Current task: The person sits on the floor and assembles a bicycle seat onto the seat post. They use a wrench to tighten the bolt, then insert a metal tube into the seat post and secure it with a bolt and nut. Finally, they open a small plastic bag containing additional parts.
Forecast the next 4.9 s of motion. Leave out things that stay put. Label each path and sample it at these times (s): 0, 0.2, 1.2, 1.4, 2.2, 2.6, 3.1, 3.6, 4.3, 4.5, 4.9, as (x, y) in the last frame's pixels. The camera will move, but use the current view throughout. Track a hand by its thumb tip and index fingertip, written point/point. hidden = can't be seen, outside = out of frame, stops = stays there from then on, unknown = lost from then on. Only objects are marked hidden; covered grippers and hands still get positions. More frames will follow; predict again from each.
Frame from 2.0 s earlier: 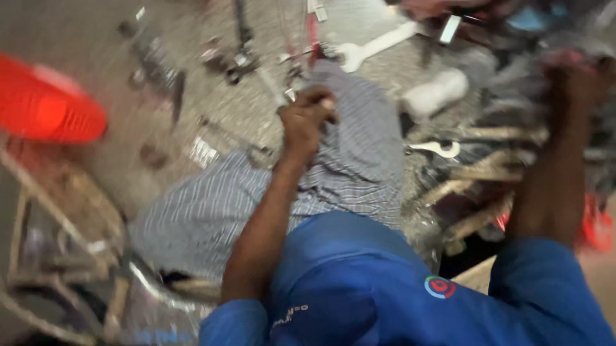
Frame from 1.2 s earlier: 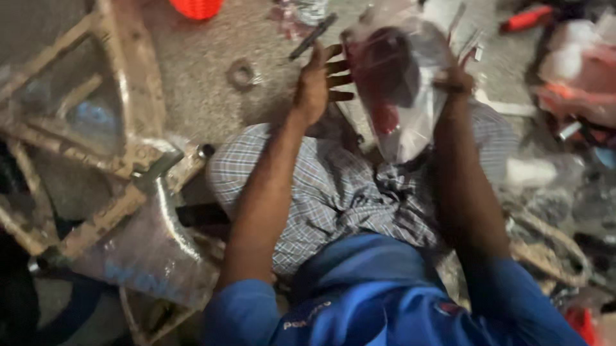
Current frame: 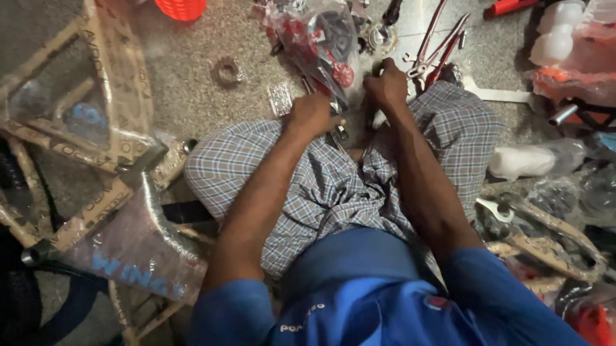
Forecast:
clear plastic bag with red print: (318, 50) (318, 50) (330, 57) (336, 45) (336, 55) (341, 60) (349, 42) (342, 43) (335, 78) (337, 87) (339, 81)
black-handled knife: (373, 94) (386, 66) (367, 48) (376, 41) (410, 45) (406, 11) (452, 36) (460, 28) stops
black plastic training wheel: (331, 35) (331, 35) (337, 43) (346, 42) hidden hidden (352, 33) (342, 47) (329, 65) (328, 76) (337, 72)
left hand: (338, 119)/(322, 109) (339, 121)/(332, 112) (301, 20)/(298, 21) (309, 10)/(306, 14) (311, 21)/(309, 17) (327, 29)/(325, 26) (320, 14)/(317, 7) (317, 19)/(314, 2) (298, 102)/(292, 80) (303, 112)/(293, 87) (302, 74)/(280, 58)
right hand: (373, 77)/(380, 69) (381, 66)/(380, 63) (368, 43)/(363, 49) (375, 38)/(370, 40) (356, 48)/(352, 32) (349, 22)/(354, 7) (410, 10)/(409, 12) (323, 48)/(327, 42) (313, 118)/(310, 110) (317, 130)/(315, 119) (313, 120)/(318, 116)

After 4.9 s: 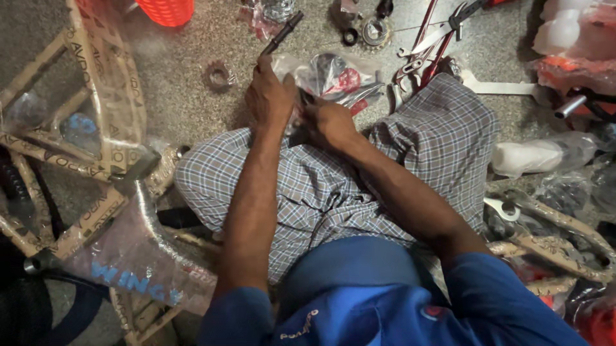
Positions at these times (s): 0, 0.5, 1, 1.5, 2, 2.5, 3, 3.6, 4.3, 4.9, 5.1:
clear plastic bag with red print: (329, 81) (338, 78) (346, 91) (339, 83) (356, 87) (354, 60) (339, 49) (326, 48) (332, 37) (337, 65) (317, 63)
black metal training wheel bracket: hidden hidden (316, 123) (338, 140) (340, 149) (337, 66) (405, 43) (428, 80) stops
black plastic training wheel: (325, 73) (333, 68) (356, 82) (356, 82) (356, 82) (356, 82) (350, 63) (342, 39) (336, 62) (331, 78) (316, 71)
left hand: (291, 75)/(267, 59) (298, 80)/(289, 93) (293, 68)/(286, 78) (303, 89)/(291, 86) (314, 72)/(303, 68) (311, 66)/(305, 64) (305, 59)/(302, 58) (308, 55)/(288, 40) (304, 78)/(304, 48) (305, 72)/(307, 58) (289, 66)/(285, 47)
right hand: (304, 122)/(309, 117) (305, 111)/(312, 107) (330, 146)/(325, 140) (313, 105)/(315, 94) (309, 110)/(314, 105) (330, 73)/(335, 63) (508, 6)/(493, 4) (393, 42)/(399, 24) (334, 57)/(331, 40) (327, 84)/(346, 41) (339, 71)/(360, 50)

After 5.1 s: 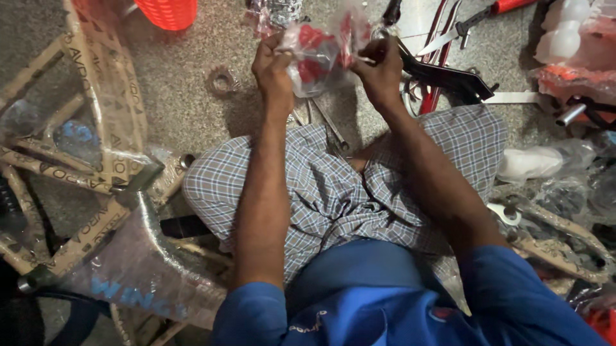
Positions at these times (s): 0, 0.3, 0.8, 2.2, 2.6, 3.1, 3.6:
clear plastic bag with red print: (322, 56) (323, 60) (316, 72) (319, 67) (319, 70) (326, 70) (326, 73)
black plastic training wheel: (322, 63) (322, 67) (323, 74) (404, 37) (426, 51) (419, 46) (419, 46)
left hand: (293, 58)/(290, 38) (289, 57)/(292, 45) (279, 51)/(289, 28) (270, 40)/(254, 30) (267, 38)/(255, 30) (272, 31)/(262, 29) (278, 30)/(272, 30)
right hand: (344, 64)/(365, 44) (334, 84)/(340, 48) (334, 99)/(334, 45) (427, 33)/(429, 26) (460, 20)/(449, 33) (412, 91)/(414, 89) (380, 84)/(385, 72)

